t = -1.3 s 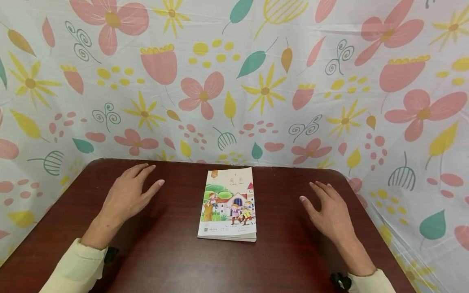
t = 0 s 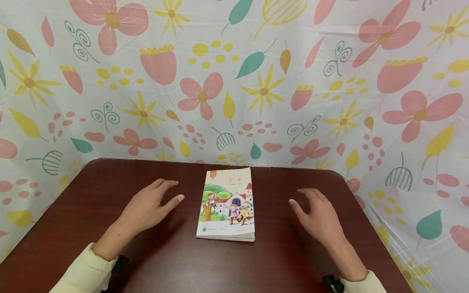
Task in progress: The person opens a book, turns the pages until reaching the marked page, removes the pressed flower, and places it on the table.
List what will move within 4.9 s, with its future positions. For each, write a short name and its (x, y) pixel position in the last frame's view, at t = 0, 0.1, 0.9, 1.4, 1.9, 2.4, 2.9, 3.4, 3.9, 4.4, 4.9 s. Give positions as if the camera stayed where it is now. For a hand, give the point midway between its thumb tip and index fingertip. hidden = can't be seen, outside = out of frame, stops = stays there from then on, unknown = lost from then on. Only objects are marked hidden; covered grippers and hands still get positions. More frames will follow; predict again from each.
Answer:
left hand: (188, 190) (191, 192) (205, 212) (211, 221) (213, 219) (214, 217) (214, 218) (214, 218) (214, 217) (218, 206) (216, 195)
right hand: (302, 196) (301, 195) (290, 196) (279, 196) (266, 191) (258, 192) (258, 192) (254, 189) (248, 188) (236, 194) (222, 202)

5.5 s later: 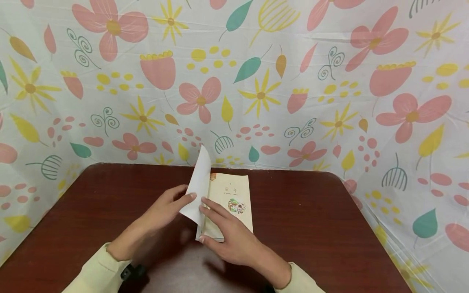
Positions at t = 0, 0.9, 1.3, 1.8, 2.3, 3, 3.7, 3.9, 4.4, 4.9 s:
illustrated paperback book: (218, 203) (204, 205) stops
left hand: (205, 191) (180, 197) (186, 205) (186, 208) unknown
right hand: (208, 222) (226, 222) (230, 228) (232, 230) (239, 215) (228, 209) (211, 235) (212, 237) (230, 233) (238, 232)

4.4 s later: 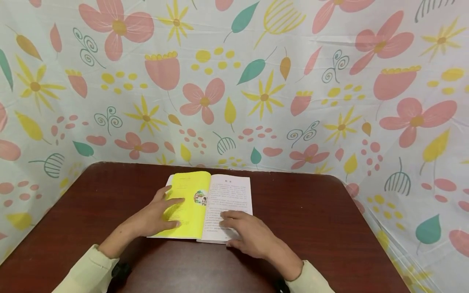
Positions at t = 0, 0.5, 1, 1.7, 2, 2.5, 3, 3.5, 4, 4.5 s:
left hand: (189, 211) (189, 212) (189, 213) (181, 190) (174, 184) (180, 194) (189, 211) (188, 212) (188, 212) (187, 199)
right hand: (231, 234) (239, 234) (245, 203) (213, 230) (212, 238) (218, 240) (230, 236) (239, 228) (244, 201) (225, 214)

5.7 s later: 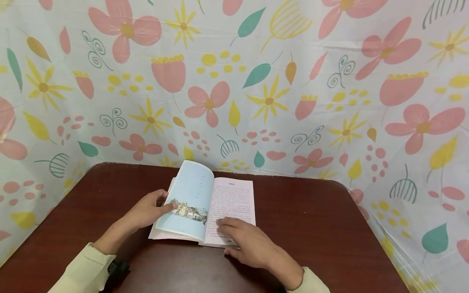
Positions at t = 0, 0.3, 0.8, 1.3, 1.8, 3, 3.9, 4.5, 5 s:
left hand: (182, 202) (185, 198) (193, 212) (193, 216) (192, 218) (182, 190) (191, 211) (192, 219) (192, 218)
right hand: (229, 240) (234, 241) (241, 238) (246, 215) (253, 199) (218, 240) (225, 242) (235, 240) (239, 242)

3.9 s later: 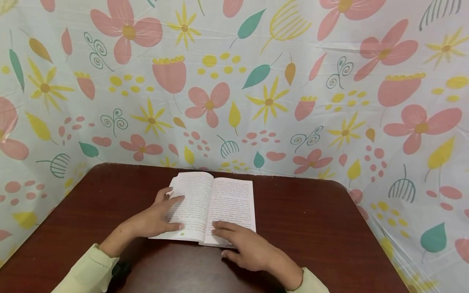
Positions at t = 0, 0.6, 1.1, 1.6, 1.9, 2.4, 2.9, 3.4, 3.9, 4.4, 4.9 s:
left hand: (191, 211) (192, 219) (192, 218) (192, 219) (192, 219) (192, 219) (192, 204) (186, 194) (180, 189) (188, 197) (193, 218)
right hand: (225, 242) (236, 240) (240, 242) (242, 239) (242, 237) (240, 228) (237, 209) (220, 231) (216, 247) (216, 252) (224, 245)

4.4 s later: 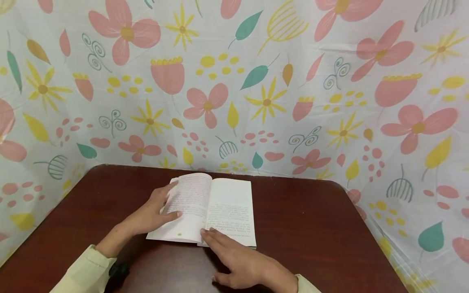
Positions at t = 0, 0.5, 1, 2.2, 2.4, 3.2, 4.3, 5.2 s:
left hand: (187, 198) (191, 219) stops
right hand: (214, 252) (223, 246) (233, 240) (241, 236) (242, 223) (224, 222) (215, 253) (230, 240)

